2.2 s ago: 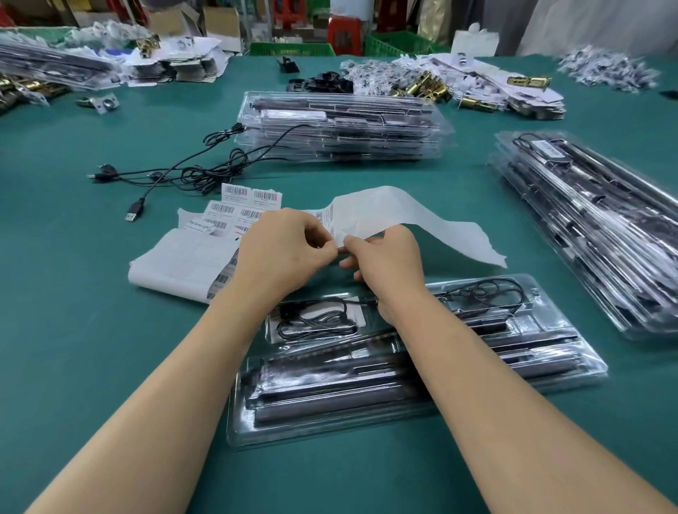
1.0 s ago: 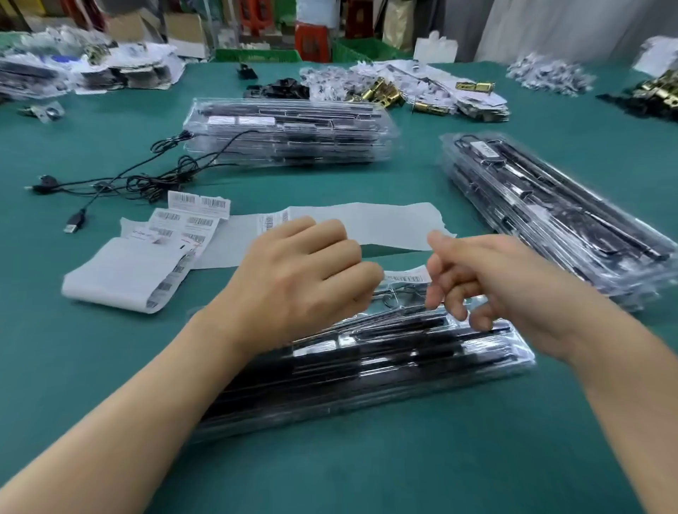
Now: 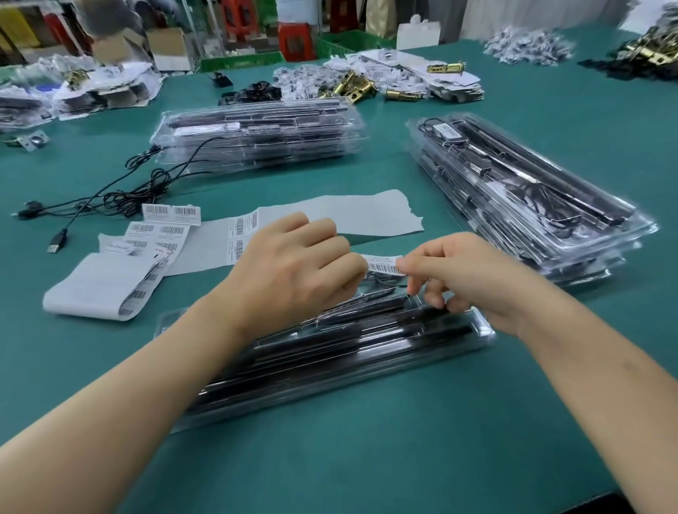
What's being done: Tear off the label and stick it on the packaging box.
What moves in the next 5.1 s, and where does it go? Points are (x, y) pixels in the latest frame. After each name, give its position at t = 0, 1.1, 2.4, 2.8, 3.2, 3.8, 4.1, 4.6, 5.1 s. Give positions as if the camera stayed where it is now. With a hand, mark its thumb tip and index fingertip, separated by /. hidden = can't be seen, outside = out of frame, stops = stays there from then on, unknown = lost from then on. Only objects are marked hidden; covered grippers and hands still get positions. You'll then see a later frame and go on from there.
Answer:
small barcode label: (383, 265) (398, 274) (397, 278) (391, 277) (394, 279) (394, 279) (394, 279) (288, 113) (217, 158)
clear blister pack with black rods: (325, 344) (325, 344) (325, 344) (325, 344) (325, 344) (325, 344) (318, 346) (289, 258) (331, 215)
left hand: (358, 251)/(341, 264) (371, 270)/(359, 286) (383, 285)/(403, 260) (381, 291)/(396, 267) (347, 292)/(342, 253) (358, 315)/(333, 273) (361, 325)/(328, 286) (284, 189)/(283, 202) (275, 176)/(278, 199)
right hand: (394, 264)/(403, 280) (420, 263)/(424, 275) (402, 297)/(402, 265) (403, 300)/(400, 258) (399, 296)/(402, 252) (388, 289)/(423, 252) (393, 298)/(421, 255) (447, 286)/(444, 281) (401, 367)/(372, 302)

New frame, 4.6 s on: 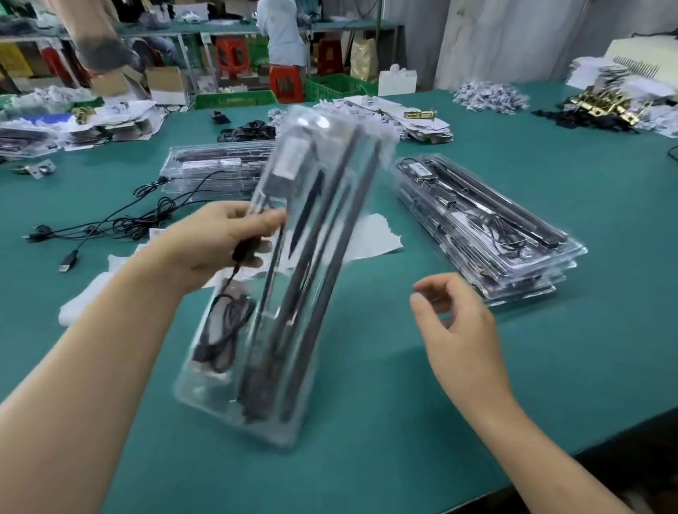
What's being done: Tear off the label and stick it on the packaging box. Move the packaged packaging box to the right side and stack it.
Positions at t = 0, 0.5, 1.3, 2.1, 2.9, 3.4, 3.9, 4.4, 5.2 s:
small barcode label: (290, 158) (231, 191) hidden (411, 158) stops
clear blister pack with black rods: (288, 273) (323, 238) (480, 175) (473, 195) (461, 192) stops
clear blister pack with black rods: (233, 159) (233, 159) (233, 159) (233, 159) (233, 159) (233, 159) (283, 153) (273, 146) (297, 281)
left hand: (286, 216)/(283, 227) (276, 206)/(278, 225) (317, 273)/(324, 280) (310, 280)/(318, 289) (311, 275)/(316, 279) (238, 192)/(228, 182) (259, 184)/(255, 154) (236, 149)/(249, 137) (266, 245)/(280, 246)
right hand: (418, 296)/(416, 292) (381, 360)/(358, 308) (520, 193)/(522, 202) (510, 239)/(514, 256) (341, 261)/(343, 270) (284, 257)/(284, 246) (287, 256)/(288, 257) (287, 256)/(288, 256) (332, 254)/(306, 262)

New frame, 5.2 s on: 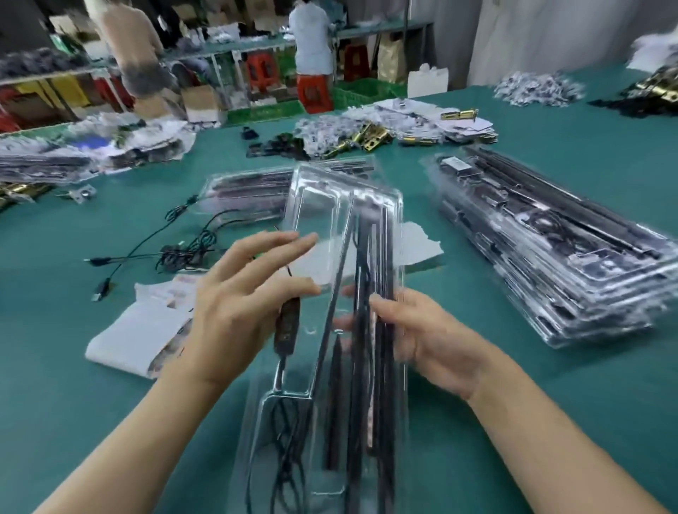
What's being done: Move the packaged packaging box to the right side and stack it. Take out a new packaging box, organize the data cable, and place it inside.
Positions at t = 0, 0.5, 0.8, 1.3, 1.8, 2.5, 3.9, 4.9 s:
clear blister pack with black rods: (334, 344) (359, 331) (409, 340) (370, 349) (320, 327) (340, 308) (354, 321) (354, 321)
black bundled USB cable: hidden (238, 261) (236, 280) (258, 334) (278, 384) (270, 358) (189, 340) (323, 315)
left hand: (295, 279)/(310, 280) (308, 324)/(336, 325) (332, 362)/(354, 370) (160, 271)/(226, 276) (225, 308)/(224, 317) (191, 280)/(231, 290) (179, 277)/(203, 259) (289, 340)/(309, 333)
right hand: (371, 291)/(341, 296) (387, 270)/(379, 262) (380, 251)/(374, 248) (335, 309)/(332, 284) (315, 292)/(312, 266) (306, 347)/(290, 310) (306, 370)/(290, 336) (344, 296)/(332, 286)

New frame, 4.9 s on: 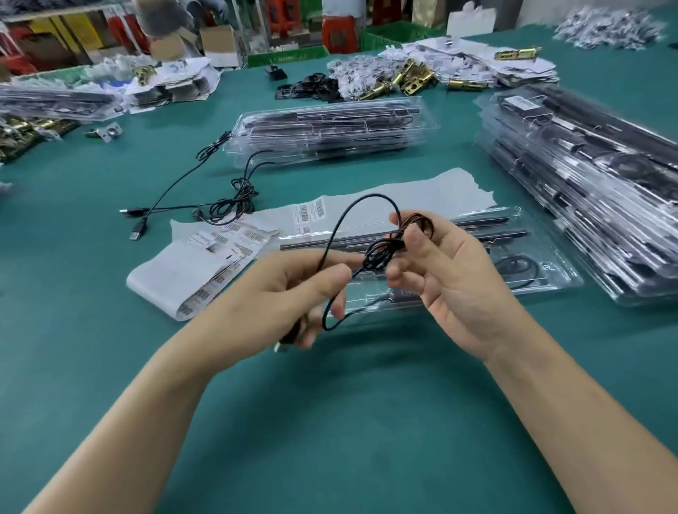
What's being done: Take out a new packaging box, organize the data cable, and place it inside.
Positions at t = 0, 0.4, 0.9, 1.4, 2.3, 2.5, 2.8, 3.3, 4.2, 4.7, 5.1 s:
black bundled USB cable: (383, 250) (345, 250) (357, 252) (342, 287) (340, 315) (337, 308) (286, 262) (227, 206) (329, 292) (343, 299) (324, 285)
left hand: (348, 273)/(369, 268) (310, 250)/(320, 270) (283, 237)/(305, 257) (312, 257)/(340, 235) (353, 282)/(360, 320) (346, 275)/(367, 301) (280, 229)/(311, 242) (211, 195)/(235, 196) (331, 285)/(337, 271) (325, 296)/(340, 274) (307, 294)/(308, 254)
right hand: (409, 229)/(390, 223) (377, 246)/(373, 254) (397, 231)/(390, 231) (373, 256)/(373, 252) (360, 261)/(365, 271) (363, 250)/(346, 247) (332, 297)/(319, 290) (329, 304)/(341, 319) (336, 300)/(343, 319) (327, 310)/(337, 317) (337, 294)/(350, 322)

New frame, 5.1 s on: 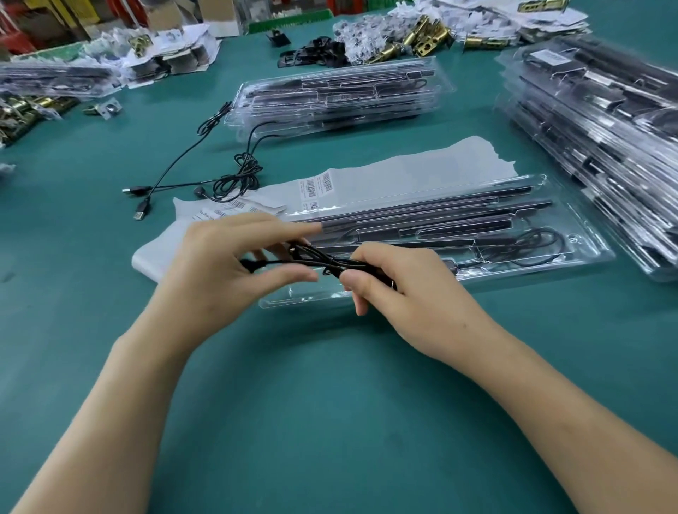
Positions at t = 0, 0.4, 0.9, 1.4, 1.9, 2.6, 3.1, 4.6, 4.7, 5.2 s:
black bundled USB cable: (334, 263) (344, 246) (340, 258) (334, 252) (335, 265) (354, 290) (337, 292) (323, 285) stops
left hand: (315, 272)/(316, 229) (293, 262)/(288, 257) (343, 279)/(332, 274) (312, 253)/(291, 257) (313, 263)/(273, 231) (347, 285)/(351, 288) (332, 292)/(329, 295) (327, 278)/(318, 292) (327, 272)/(315, 289) (316, 272)/(320, 293)
right hand: (347, 272)/(361, 301) (358, 261)/(362, 283) (348, 264)/(351, 278) (349, 258)/(351, 280) (339, 277)/(346, 278) (334, 304)/(349, 291) (356, 298)/(358, 295) (335, 293)/(341, 287) (337, 293)/(341, 283) (314, 299)/(282, 320)

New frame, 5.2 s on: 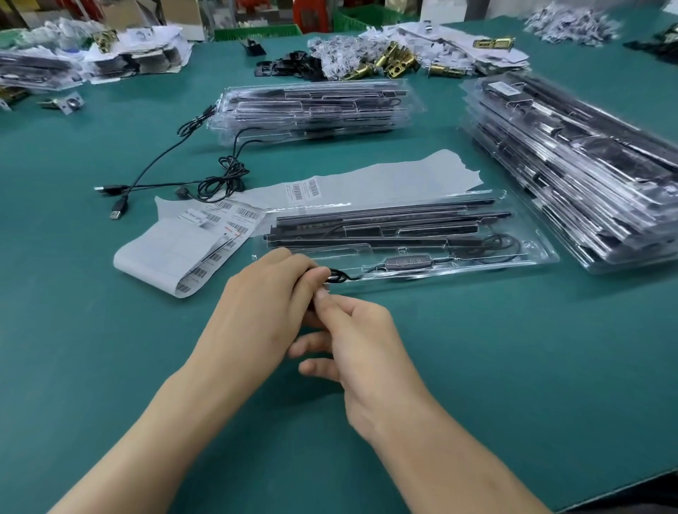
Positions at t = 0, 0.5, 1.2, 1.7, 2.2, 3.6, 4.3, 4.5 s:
black bundled USB cable: (328, 279) (323, 290) (323, 273) (324, 271) (313, 294) (354, 331) (348, 338) (347, 336)
left hand: (318, 266)/(317, 287) (310, 283)/(328, 292) (299, 279)/(312, 262) (304, 284)/(323, 267) (304, 286)/(322, 271) (324, 300)/(320, 283) (331, 297)/(331, 293) (328, 289)/(330, 289)
right hand: (315, 292)/(286, 312) (312, 304)/(291, 304) (306, 277)/(288, 287) (310, 265)/(283, 277) (314, 278)/(295, 285) (358, 306)/(345, 325) (351, 313)/(339, 331) (349, 310)/(338, 328)

